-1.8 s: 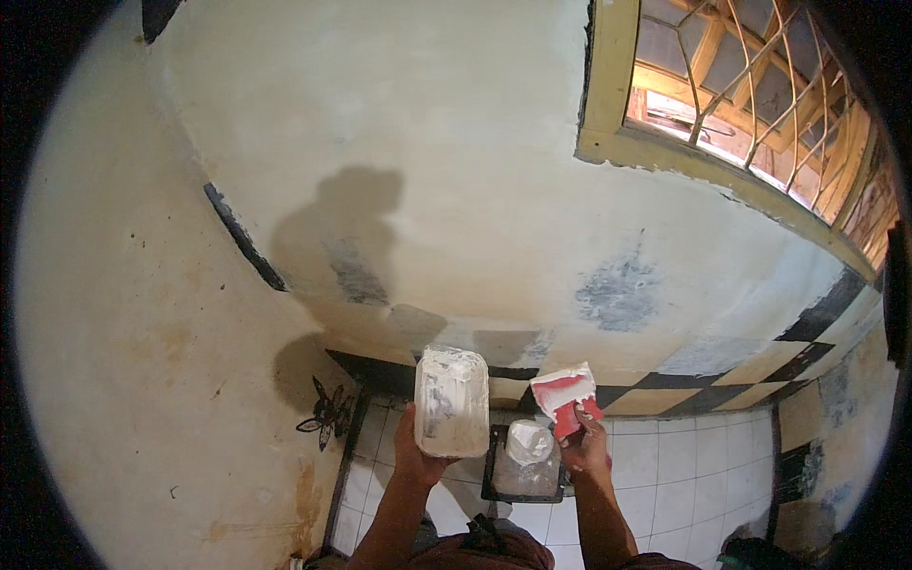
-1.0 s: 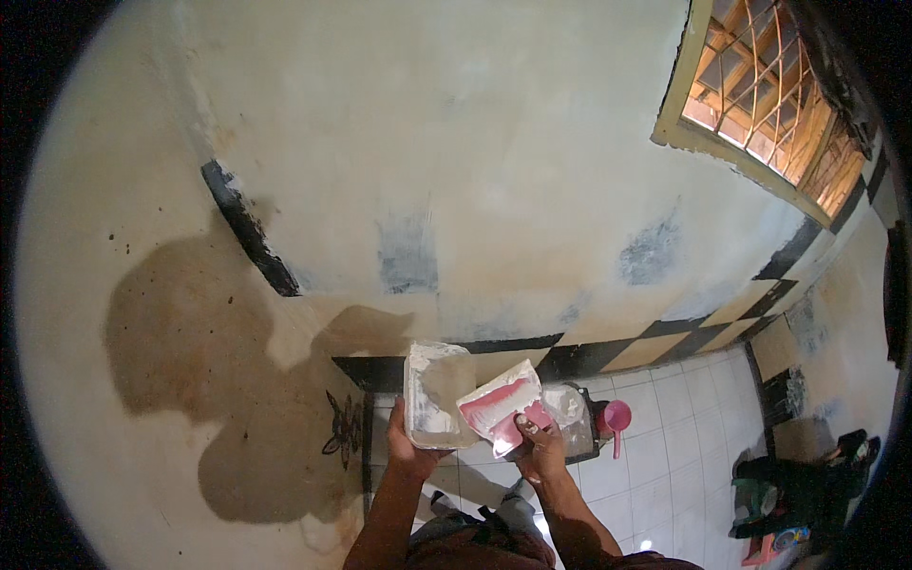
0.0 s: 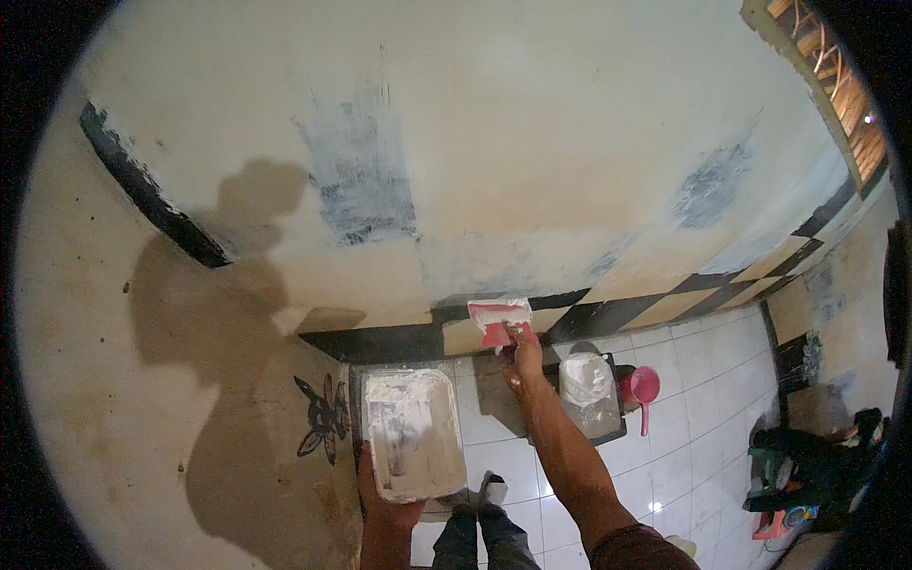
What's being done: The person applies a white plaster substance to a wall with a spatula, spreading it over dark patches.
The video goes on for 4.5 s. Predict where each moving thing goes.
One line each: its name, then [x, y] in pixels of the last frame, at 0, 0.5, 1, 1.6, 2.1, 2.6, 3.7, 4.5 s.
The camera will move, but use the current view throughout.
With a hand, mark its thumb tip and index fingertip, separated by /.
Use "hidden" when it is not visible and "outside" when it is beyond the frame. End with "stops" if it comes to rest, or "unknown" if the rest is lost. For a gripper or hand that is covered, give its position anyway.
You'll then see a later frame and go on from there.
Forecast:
white rectangular plaster tray: [413, 435] [399, 433] [413, 434] [417, 439] [424, 444] [427, 445] [421, 457] [401, 454]
red plastic spatula: [500, 319] [484, 277] [504, 308] [519, 291] [508, 295] [435, 298] [473, 276] [497, 252]
left hand: [366, 446]/[395, 427] [353, 452]/[378, 428] [370, 443]/[396, 422] [375, 451]/[397, 427] [381, 458]/[405, 436] [385, 458]/[408, 437] [386, 475]/[403, 453] [361, 471]/[379, 446]
right hand: [508, 329]/[505, 322] [504, 272]/[496, 270] [506, 311]/[508, 308] [509, 311]/[521, 306] [493, 324]/[497, 302] [439, 324]/[437, 302] [465, 313]/[466, 307] [480, 283]/[483, 277]

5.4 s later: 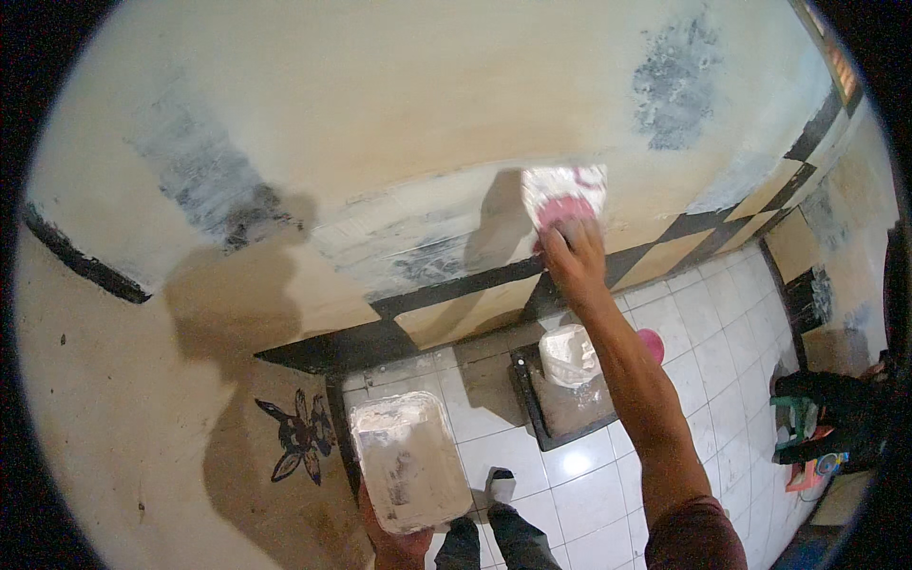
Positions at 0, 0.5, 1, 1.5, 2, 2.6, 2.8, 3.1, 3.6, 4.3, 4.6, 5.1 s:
white rectangular plaster tray: [410, 462] [415, 453] [346, 480] [307, 488] [325, 479] [325, 483] [325, 483] [352, 470] [388, 458] [413, 448] [398, 456] hidden
red plastic spatula: [564, 199] [625, 206] [580, 161] [275, 320] [566, 198] [282, 274] [333, 298] [541, 239] [548, 253] [608, 231] [586, 195] [396, 294]
left hand: [364, 481]/[389, 452] [365, 473]/[393, 448] [301, 496]/[324, 471] [272, 504]/[291, 480] [283, 494]/[306, 470] [288, 503]/[308, 477] [288, 500]/[309, 474] [309, 488]/[333, 461] [345, 478]/[368, 449] [368, 472]/[389, 441] [353, 480]/[377, 448] unknown
right hand: [537, 247]/[539, 234] [618, 233]/[622, 236] [544, 169]/[549, 175] [288, 367]/[277, 348] [548, 224]/[553, 232] [275, 311]/[272, 295] [333, 347]/[324, 326] [526, 275]/[528, 275] [542, 287]/[542, 277] [600, 255]/[602, 258] [550, 221]/[554, 214] [398, 342]/[389, 326]

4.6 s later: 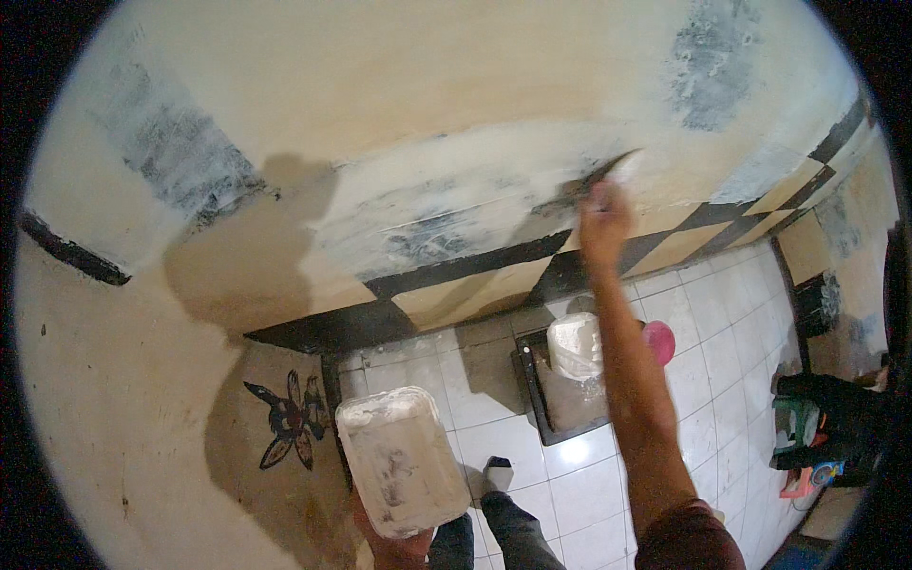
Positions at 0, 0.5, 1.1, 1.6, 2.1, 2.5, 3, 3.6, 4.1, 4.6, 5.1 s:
red plastic spatula: [616, 174] [401, 279] [515, 274] [318, 282] [603, 209] [354, 298] [549, 208] [567, 221] [603, 235] [509, 266] [449, 273]
right hand: [575, 201]/[580, 193] [404, 333]/[393, 316] [504, 306]/[509, 301] [321, 318]/[314, 303] [573, 236]/[584, 221] [356, 335]/[353, 323] [520, 236]/[527, 229] [527, 243]/[534, 242] [585, 266]/[587, 262] [507, 300]/[509, 293] [454, 314]/[453, 292]

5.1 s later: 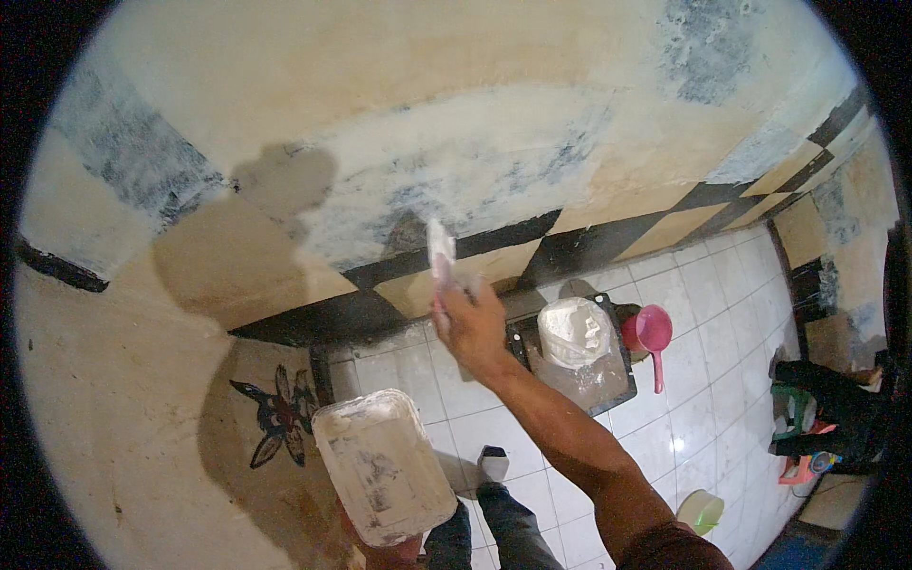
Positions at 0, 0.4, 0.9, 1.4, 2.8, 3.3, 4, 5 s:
red plastic spatula: [442, 256] [464, 182] [645, 176] [595, 218] [579, 183] [464, 275] [495, 254] [569, 225]
right hand: [448, 301]/[446, 277] [445, 242]/[441, 218] [617, 202]/[621, 199] [587, 248]/[591, 233] [550, 216]/[561, 209] [465, 318]/[467, 296] [497, 288]/[506, 271] [567, 239]/[574, 241]

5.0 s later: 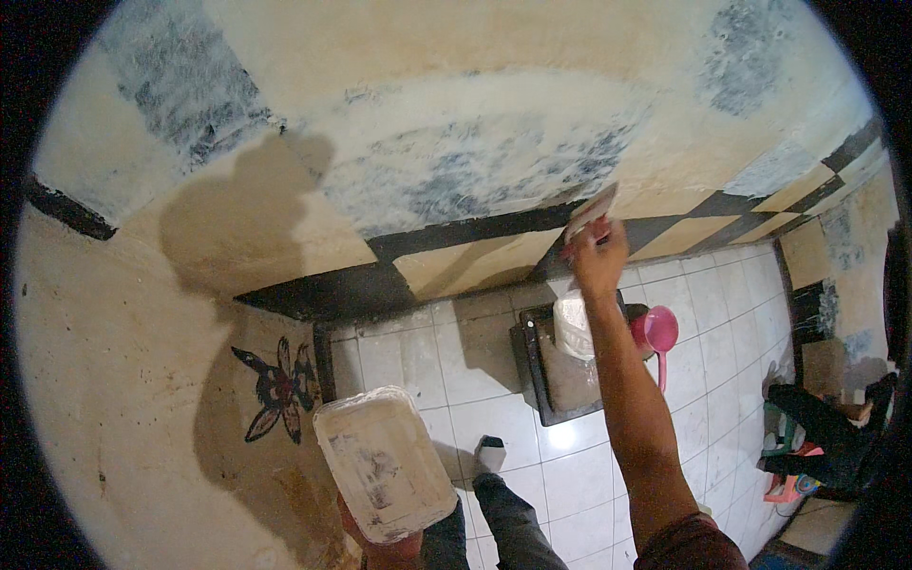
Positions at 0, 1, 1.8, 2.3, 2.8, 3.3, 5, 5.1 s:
white rectangular plaster tray: [383, 463] [389, 461] [389, 441] [391, 438] hidden hidden hidden hidden
red plastic spatula: [591, 217] [502, 186] [536, 217] [421, 204] [471, 191] [553, 162] [430, 202] [406, 207]
left hand: [340, 487]/[357, 449] [339, 491]/[360, 449] [337, 473]/[363, 430] [342, 472]/[369, 428] unknown
right hand: [588, 231]/[595, 233] [497, 206]/[510, 202] [537, 215]/[543, 211] [436, 245]/[437, 227] [456, 227]/[464, 206] [514, 194]/[517, 185] [394, 221]/[403, 218] [372, 236]/[381, 230]

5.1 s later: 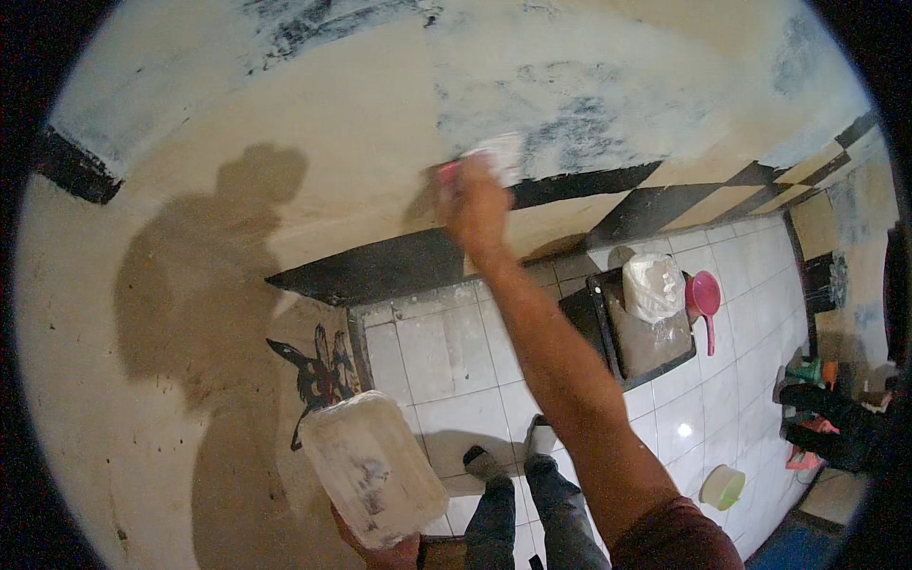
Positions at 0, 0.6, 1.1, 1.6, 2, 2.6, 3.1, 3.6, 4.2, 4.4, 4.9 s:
white rectangular plaster tray: hidden [370, 458] [372, 464] [364, 475] hidden hidden hidden hidden hidden hidden hidden
red plastic spatula: [484, 162] [543, 185] [561, 133] [570, 105] [465, 161] [303, 167] [365, 159] [344, 101] [441, 178] hidden [400, 178]
right hand: [445, 195]/[456, 189] [525, 208]/[529, 198] [517, 171]/[521, 165] [518, 137]/[521, 131] [449, 217]/[452, 199] [287, 266]/[271, 242] [374, 227]/[349, 208] [346, 205]/[313, 178] [429, 242]/[410, 209] unknown

